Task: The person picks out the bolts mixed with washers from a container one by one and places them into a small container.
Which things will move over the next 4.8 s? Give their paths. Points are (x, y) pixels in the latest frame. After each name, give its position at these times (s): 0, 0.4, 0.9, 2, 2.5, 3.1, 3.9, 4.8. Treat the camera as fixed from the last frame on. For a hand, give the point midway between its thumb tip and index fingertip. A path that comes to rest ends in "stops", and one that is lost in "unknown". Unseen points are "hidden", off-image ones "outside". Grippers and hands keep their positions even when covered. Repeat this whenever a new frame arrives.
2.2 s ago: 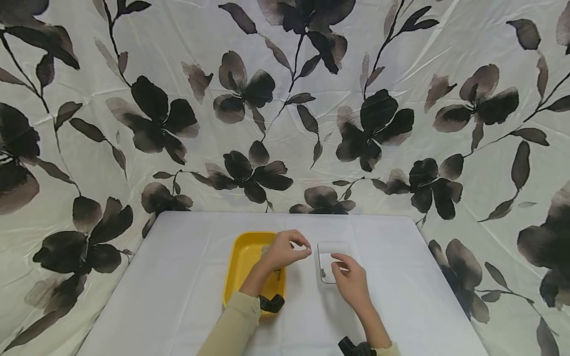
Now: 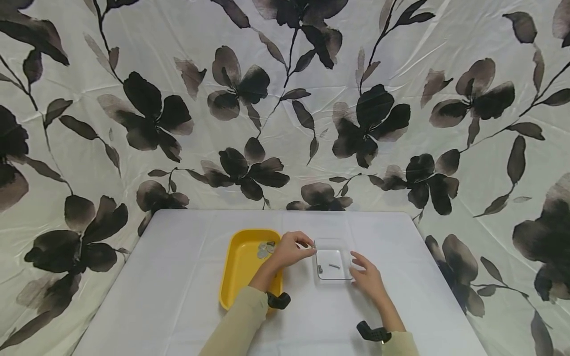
small metal bolt: (315, 248) (319, 248) (329, 247) (323, 271) stops
left hand: (306, 247) (311, 247) (321, 246) (312, 251) (303, 246) (276, 239) (265, 240) (266, 241)
right hand: (341, 259) (338, 261) (338, 261) (338, 261) (338, 261) (338, 261) (321, 248) (286, 263)

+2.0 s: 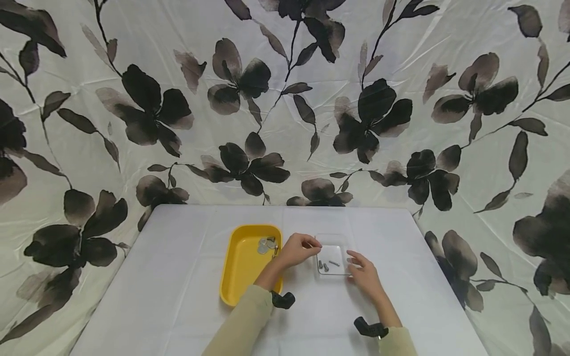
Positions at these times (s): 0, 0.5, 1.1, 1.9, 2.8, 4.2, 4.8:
left hand: (312, 246) (303, 242) (276, 235) (265, 236) (266, 237) (261, 246) (261, 247)
right hand: (338, 257) (339, 256) (338, 257) (321, 244) (286, 259) (269, 270) (268, 270)

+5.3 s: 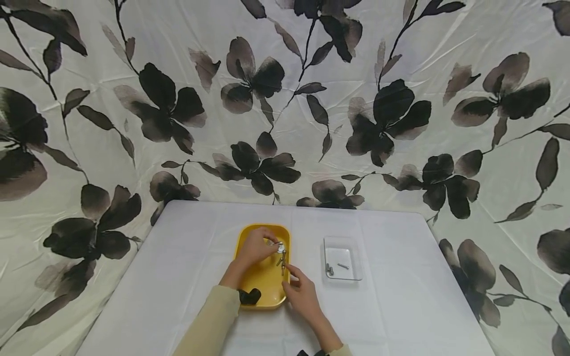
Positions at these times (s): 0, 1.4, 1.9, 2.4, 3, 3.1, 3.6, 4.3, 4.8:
small metal bolt: (280, 243) (300, 249) (315, 240) (326, 238) (334, 244) (335, 245) (338, 253) (343, 255) (348, 272)
left hand: (270, 244) (290, 248) (305, 239) (317, 237) (324, 243) (325, 244) (328, 250) (333, 253) (333, 252)
right hand: (276, 271) (290, 263) (315, 250) (335, 252) (346, 256) (347, 257) (346, 259) stops

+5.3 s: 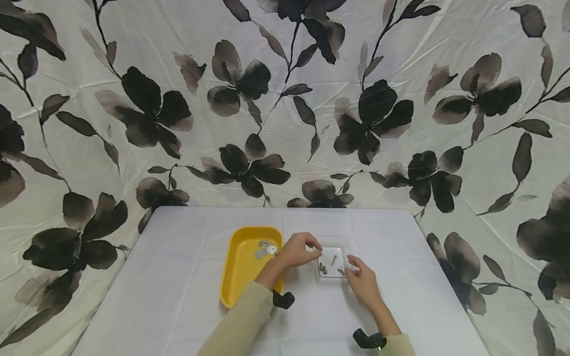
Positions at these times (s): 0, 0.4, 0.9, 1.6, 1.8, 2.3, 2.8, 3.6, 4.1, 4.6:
left hand: (313, 251) (299, 251) (274, 253) (261, 250) (262, 250) (261, 253) stops
right hand: (338, 260) (338, 260) (337, 260) (331, 252) (320, 250) (284, 256) (273, 270) (270, 274) stops

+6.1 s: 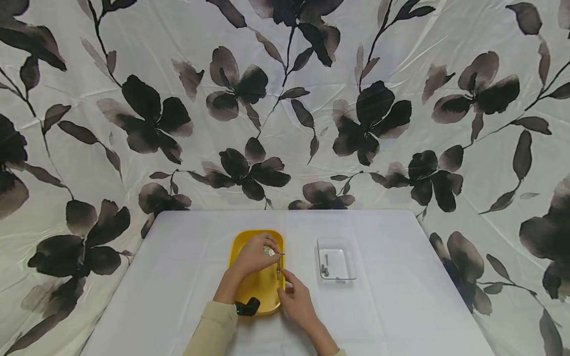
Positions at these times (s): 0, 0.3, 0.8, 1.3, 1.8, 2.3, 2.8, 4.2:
small metal bolt: (281, 255) (287, 251) (298, 249) (308, 248) (319, 248) (329, 251) (333, 254) (326, 269)
left hand: (271, 254) (277, 252) (287, 250) (297, 248) (308, 249) (317, 252) (321, 253) (335, 257)
right hand: (272, 276) (273, 276) (287, 272) (305, 267) (321, 262) (333, 262) (339, 260) (339, 264)

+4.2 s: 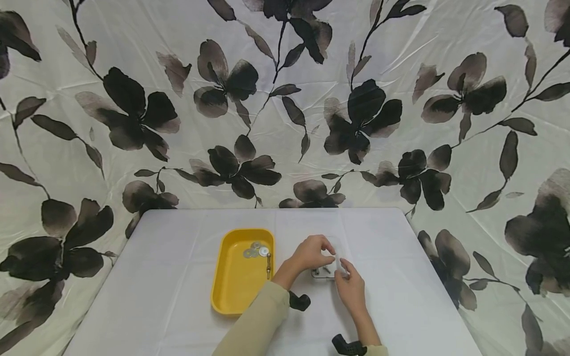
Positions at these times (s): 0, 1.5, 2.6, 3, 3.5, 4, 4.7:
left hand: (326, 256) (290, 249) (257, 247) (256, 246) (258, 247) (261, 252) (259, 260)
right hand: (330, 263) (329, 263) (310, 257) (280, 262) (263, 271) (262, 276) (261, 276)

